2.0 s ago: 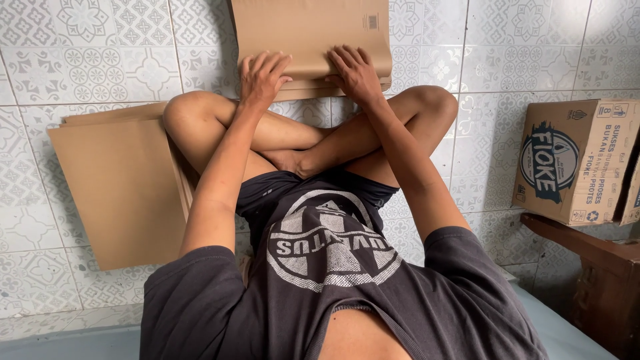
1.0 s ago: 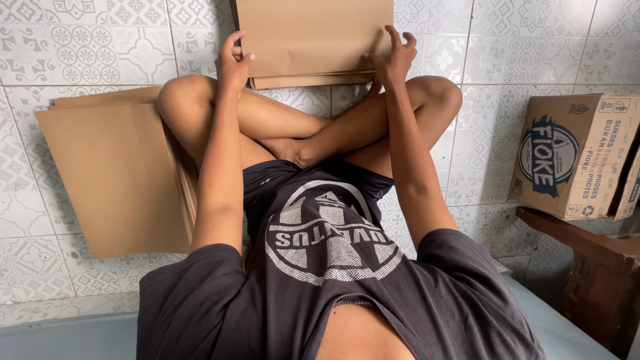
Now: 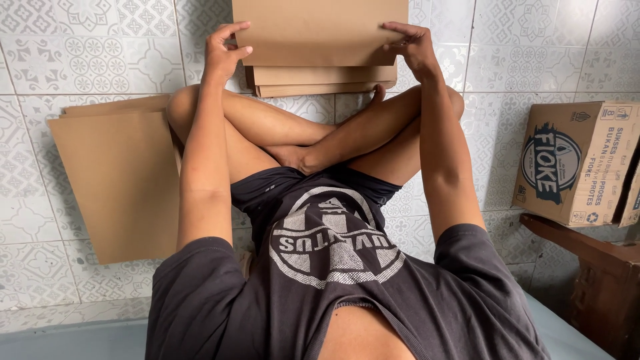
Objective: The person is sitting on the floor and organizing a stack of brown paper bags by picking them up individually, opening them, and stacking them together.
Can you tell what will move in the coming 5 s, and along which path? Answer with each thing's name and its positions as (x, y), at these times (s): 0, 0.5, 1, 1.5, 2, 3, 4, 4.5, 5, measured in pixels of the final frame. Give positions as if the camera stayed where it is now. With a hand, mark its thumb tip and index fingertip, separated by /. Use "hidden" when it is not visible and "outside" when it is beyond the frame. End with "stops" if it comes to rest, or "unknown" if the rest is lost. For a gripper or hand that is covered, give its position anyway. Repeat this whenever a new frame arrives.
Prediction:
left hand: (249, 53)/(250, 25) (255, 57)/(258, 27) (256, 44)/(261, 41) (282, 63)/(284, 45) (301, 72)/(302, 50) (294, 61)/(296, 64) (251, 47)/(259, 47) (255, 41)/(266, 38) (301, 55)/(305, 46)
right hand: (385, 47)/(383, 25) (376, 60)/(378, 27) (376, 50)/(381, 26) (355, 64)/(354, 35) (352, 67)/(338, 46) (381, 57)/(381, 60) (384, 50)/(377, 52) (381, 38)/(369, 39) (330, 59)/(332, 44)

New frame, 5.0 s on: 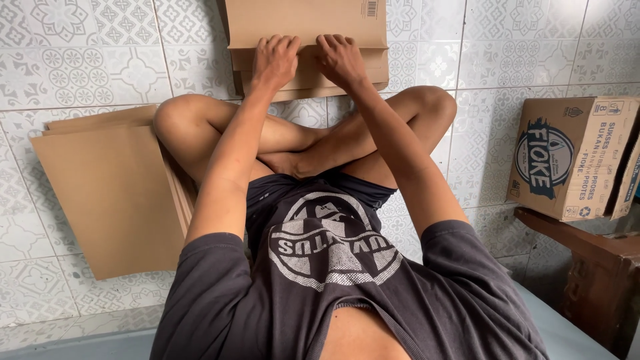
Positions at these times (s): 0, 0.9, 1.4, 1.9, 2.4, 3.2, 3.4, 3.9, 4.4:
brown paper bag: (306, 24) (307, 31) (307, 31) (306, 33) (302, 28) (298, 26) (298, 26) (292, 34) (296, 31)
left hand: (290, 52)/(293, 43) (279, 65)/(279, 39) (288, 74)/(276, 39) (286, 62)/(270, 33) (337, 78)/(327, 50) (239, 57)/(232, 59) (240, 56)/(231, 57) (229, 59)/(222, 62) (226, 50)/(221, 52)
right hand: (321, 56)/(322, 40) (343, 63)/(341, 32) (325, 85)/(335, 35) (328, 94)/(334, 37) (329, 90)/(334, 39) (314, 88)/(329, 34) (278, 92)/(287, 37) (292, 90)/(298, 43) (345, 71)/(369, 35)

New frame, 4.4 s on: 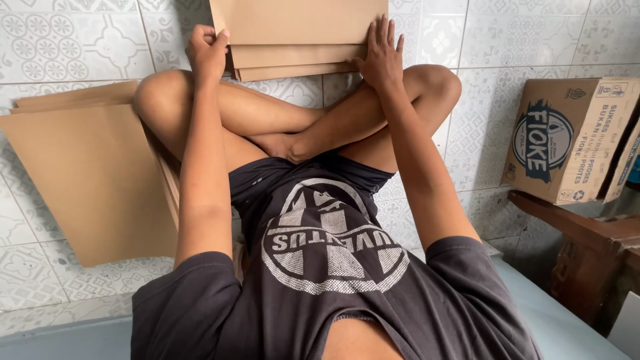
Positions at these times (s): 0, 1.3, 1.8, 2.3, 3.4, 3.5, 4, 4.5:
brown paper bag: (300, 16) (239, 50) (133, 181) (145, 159) (117, 176) stops
brown paper bag: hidden (280, 75) (280, 75) (280, 75) (334, 26) (333, 24) (327, 15) (330, 18)
left hand: (225, 35)/(218, 36) (170, 53)/(167, 49) unknown
right hand: (349, 60)/(375, 22) (303, 75)/(308, 66) (186, 192)/(199, 190) (188, 185)/(204, 182) (393, 27)/(409, 19) (387, 28)/(398, 29) (380, 23)/(401, 4) (378, 26)/(406, 3)

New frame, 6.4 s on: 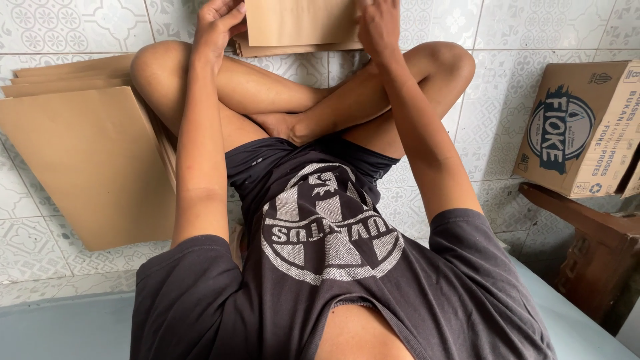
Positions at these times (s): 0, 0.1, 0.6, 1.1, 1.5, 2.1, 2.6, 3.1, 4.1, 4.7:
brown paper bag: (310, 18) (310, 17) (328, 16) (328, 15) (330, 15) (331, 13) (331, 10) (332, 9) (305, 1) outside
left hand: (245, 6)/outside (250, 12)/outside (259, 32)/(261, 10) (256, 26)/(255, 7) (258, 27)/(258, 8) (260, 25)/(256, 1) (257, 22)/outside (239, 15)/(248, 15) (246, 28)/(228, 14) (244, 25)/(230, 13)
right hand: (364, 15)/outside (322, 25)/outside (260, 26)/(267, 12) (264, 20)/(267, 12) (267, 19)/(268, 12) (263, 36)/(267, 12) (265, 35)/(266, 14) (272, 28)/(272, 18) (382, 15)/outside outside

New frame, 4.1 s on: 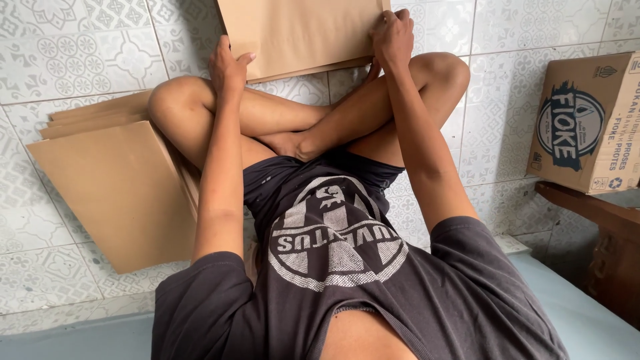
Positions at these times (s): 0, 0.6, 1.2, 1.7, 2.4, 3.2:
brown paper bag: (302, 26) (297, 23) outside outside outside outside
left hand: (250, 56)/(233, 46) (248, 53)/(235, 44) (245, 53)/(235, 40) (248, 59)/(234, 41) (234, 48)/(199, 4) (213, 26)/outside
right hand: (377, 31)/(382, 14) (380, 17)/(378, 15) (378, 30)/(384, 11) (360, 43)/(370, 23) (376, 32)/outside (372, 16)/outside

